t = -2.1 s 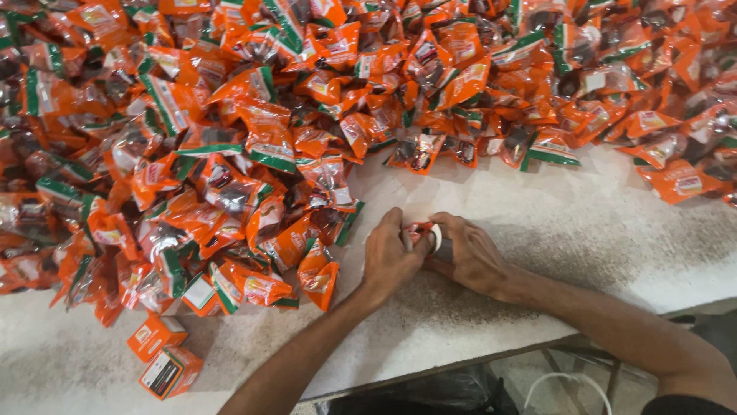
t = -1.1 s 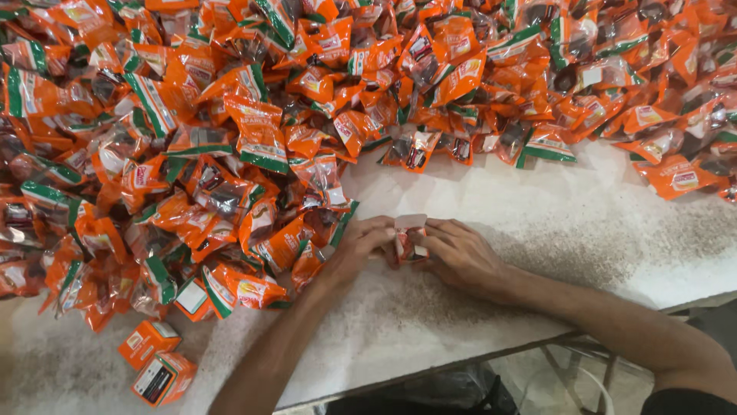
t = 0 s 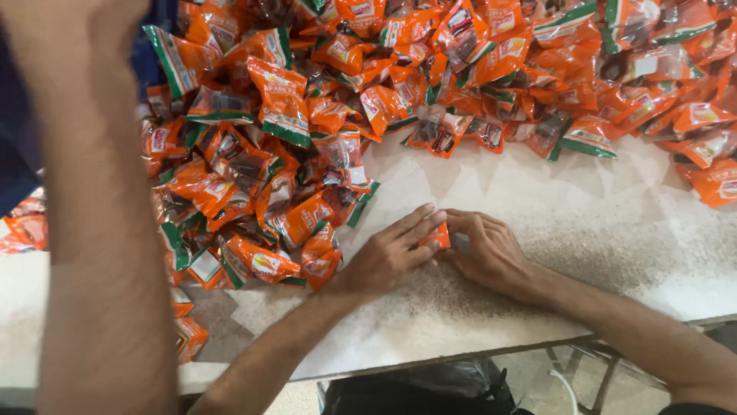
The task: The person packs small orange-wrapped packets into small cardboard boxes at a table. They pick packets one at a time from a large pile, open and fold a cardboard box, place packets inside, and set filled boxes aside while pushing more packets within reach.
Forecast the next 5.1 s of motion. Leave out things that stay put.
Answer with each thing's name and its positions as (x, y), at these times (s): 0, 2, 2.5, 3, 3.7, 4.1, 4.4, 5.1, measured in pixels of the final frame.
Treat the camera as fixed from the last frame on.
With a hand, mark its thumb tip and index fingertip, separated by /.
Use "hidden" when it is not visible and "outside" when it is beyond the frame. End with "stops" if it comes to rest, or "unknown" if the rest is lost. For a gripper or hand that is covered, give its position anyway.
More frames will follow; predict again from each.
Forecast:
small orange cardboard box: (435, 236) (213, 312) stops
orange plastic packet: (320, 256) (320, 256) (320, 256) (320, 256) (336, 262) (422, 329) (420, 293) (409, 262)
small orange cardboard box: hidden (544, 239) (546, 223) (547, 153) stops
small orange cardboard box: hidden (543, 315) (570, 295) (493, 212) stops
small orange cardboard box: hidden (427, 250) (452, 257) (431, 219) stops
left hand: (427, 260)/(429, 247) (429, 311)/(442, 289) (550, 306)/(580, 283) (456, 296)/(470, 269) (336, 284)/(328, 265) (402, 354)/(404, 329) (412, 297)/(409, 283) (416, 275)/(399, 248)
right hand: (439, 254)/(453, 219) outside outside unknown

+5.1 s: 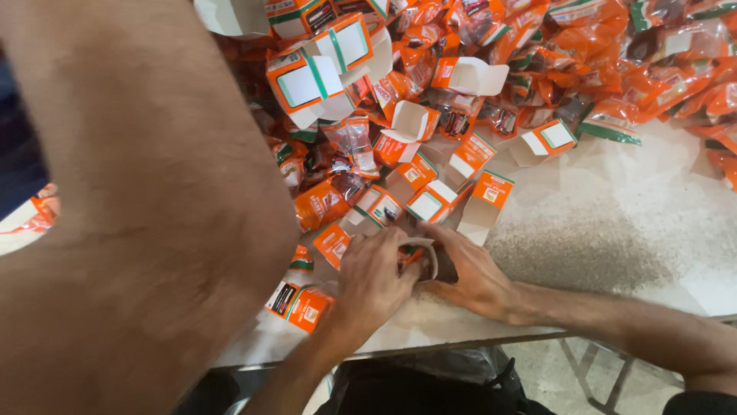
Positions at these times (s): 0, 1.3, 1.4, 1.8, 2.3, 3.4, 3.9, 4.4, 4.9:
small orange cardboard box: (420, 261) (402, 238) (398, 241) (415, 237) (393, 247) (154, 272) stops
small orange cardboard box: (486, 203) (486, 203) (486, 203) (486, 203) (486, 203) (488, 193) (478, 124) outside hidden
small orange cardboard box: (432, 203) (432, 203) (432, 203) (432, 203) (432, 203) (454, 151) hidden hidden hidden
small orange cardboard box: (299, 305) (299, 305) (299, 305) (299, 305) (299, 305) (274, 302) (390, 144) hidden hidden
small orange cardboard box: (335, 247) (335, 247) (335, 247) (335, 247) (335, 247) (314, 275) (425, 124) hidden hidden
left hand: (420, 265)/(404, 240) (395, 262)/(398, 234) (393, 256)/(395, 240) (412, 267)/(411, 254) (389, 283)/(389, 268) (347, 342)/(297, 275) (441, 177)/(405, 113) (365, 98)/(379, 8) (299, 180)/(299, 142)
right hand: (425, 289)/(428, 230) (421, 266)/(437, 236) (418, 266)/(432, 236) (427, 272)/(438, 239) (420, 273)/(413, 258) (498, 222)/(496, 167) (466, 165)/(483, 111) (530, 22)/outside (390, 241)/(389, 175)

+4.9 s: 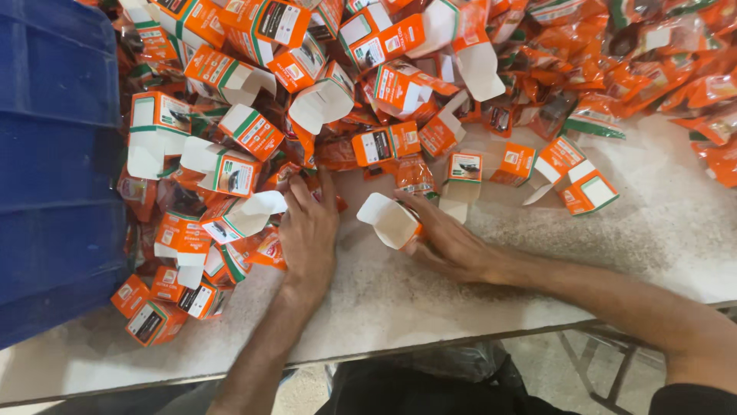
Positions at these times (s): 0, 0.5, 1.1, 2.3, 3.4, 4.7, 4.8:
small orange cardboard box: (391, 221) (413, 254) (402, 262) (407, 261) (188, 274) (47, 322) (47, 322)
orange plastic packet: (322, 198) (331, 239) (397, 262) hidden hidden hidden hidden
small orange cardboard box: (462, 180) (462, 180) (462, 180) (462, 180) (457, 198) (406, 254) (404, 254)
left hand: (318, 204)/(318, 170) (339, 254)/(343, 227) (405, 279)/(407, 257) (394, 267)/(405, 247) (228, 295)/(202, 276) (398, 267)/(395, 245) (401, 269)/(395, 243)
right hand: (405, 258)/(402, 197) (423, 280)/(417, 239) (413, 288)/(404, 244) (417, 281)/(417, 258) (472, 196)/(447, 178) (416, 267)/(408, 224) (414, 267)/(406, 225)

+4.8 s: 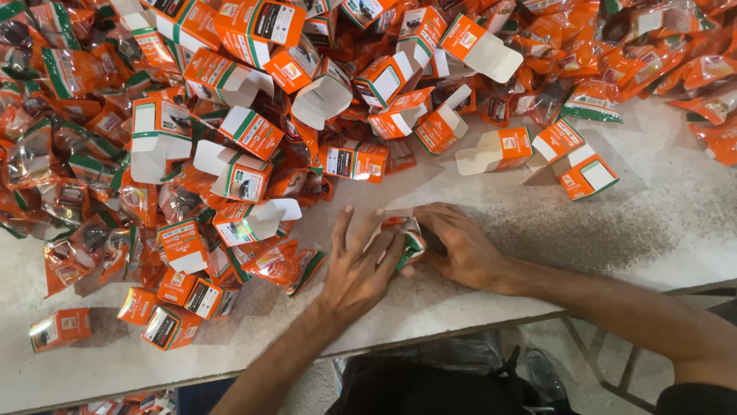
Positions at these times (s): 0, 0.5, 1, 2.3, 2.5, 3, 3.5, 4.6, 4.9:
small orange cardboard box: (412, 242) (399, 232) (398, 234) (368, 291) (236, 304) (186, 291) stops
small orange cardboard box: (250, 221) (250, 221) (250, 221) (250, 221) (250, 221) (276, 224) (400, 239) (399, 210) (403, 218)
orange plastic packet: (286, 265) (286, 265) (286, 265) (286, 265) (286, 265) (286, 265) (286, 265) (404, 218) (403, 223)
left hand: (409, 260)/(401, 234) (399, 227)/(393, 220) (390, 234)/(397, 226) (359, 311)/(365, 295) (253, 319)/(252, 309) (260, 273)/(245, 252) (348, 295)/(345, 249) (400, 227)/(400, 215) (398, 220)/(387, 210)
right hand: (421, 259)/(411, 216) (414, 260)/(415, 214) (417, 258)/(403, 232) (417, 272)/(413, 245) (385, 280)/(378, 246) (313, 221)/(313, 208) (408, 269)/(404, 227) (418, 247)/(415, 202) (416, 243)/(415, 202)

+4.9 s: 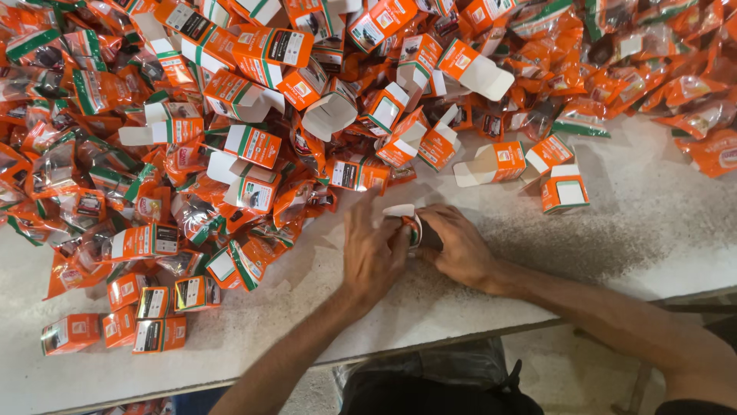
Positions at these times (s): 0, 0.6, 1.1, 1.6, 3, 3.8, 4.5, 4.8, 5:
small orange cardboard box: (404, 227) (400, 230) (407, 236) (403, 235) (260, 278) stops
small orange cardboard box: hidden hidden hidden hidden (394, 239) (394, 237) (384, 232) stops
orange plastic packet: hidden hidden hidden hidden (346, 243) (391, 239) (389, 239) (382, 238) (379, 238)
left hand: (399, 230)/(389, 221) (386, 232)/(392, 225) (404, 257)/(406, 235) (398, 261)/(398, 248) (340, 258)/(346, 224) (385, 236)/(373, 215) (375, 223)/(375, 220) (370, 222)/(373, 230) (365, 237)/(370, 238)
right hand: (417, 254)/(415, 214) (413, 257)/(408, 227) (412, 256)/(427, 226) (413, 258)/(417, 217) (406, 262)/(401, 222) (399, 263)/(398, 224) (402, 256)/(398, 212) (403, 261)/(389, 223) (400, 261)/(390, 228)

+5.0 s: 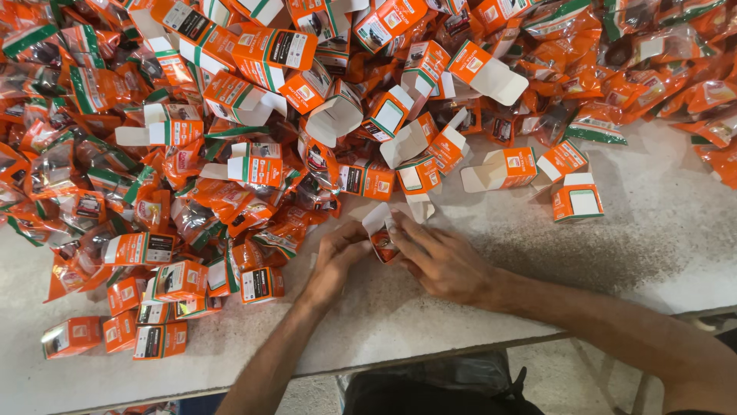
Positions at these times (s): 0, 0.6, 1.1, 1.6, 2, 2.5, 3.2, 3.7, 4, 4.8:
small orange cardboard box: (383, 236) (395, 246) (401, 243) (272, 305) (217, 327) stops
small orange cardboard box: (418, 180) (418, 180) (418, 180) (424, 179) (417, 225) (394, 245) (392, 249) (406, 253) (396, 254) (404, 231)
orange plastic packet: hidden hidden hidden hidden hidden (338, 256) (343, 259) (392, 253) (386, 250) (399, 235)
left hand: (369, 240)/(374, 241) (394, 268)/(393, 243) (390, 272)/(397, 256) (290, 303)/(278, 282) (297, 271)/(281, 249) (339, 269)/(335, 241) (355, 264)/(320, 252) (390, 281)/(389, 271) (381, 271)/(388, 249) (386, 235)/(398, 221)
right hand: (405, 266)/(395, 233) (406, 266)/(416, 235) (406, 261)/(415, 233) (432, 186)/(403, 185) (416, 248)/(411, 206) (403, 272)/(402, 232) (403, 271)/(400, 236) (410, 271)/(408, 238) (406, 272)/(400, 232) (414, 257)/(407, 231)

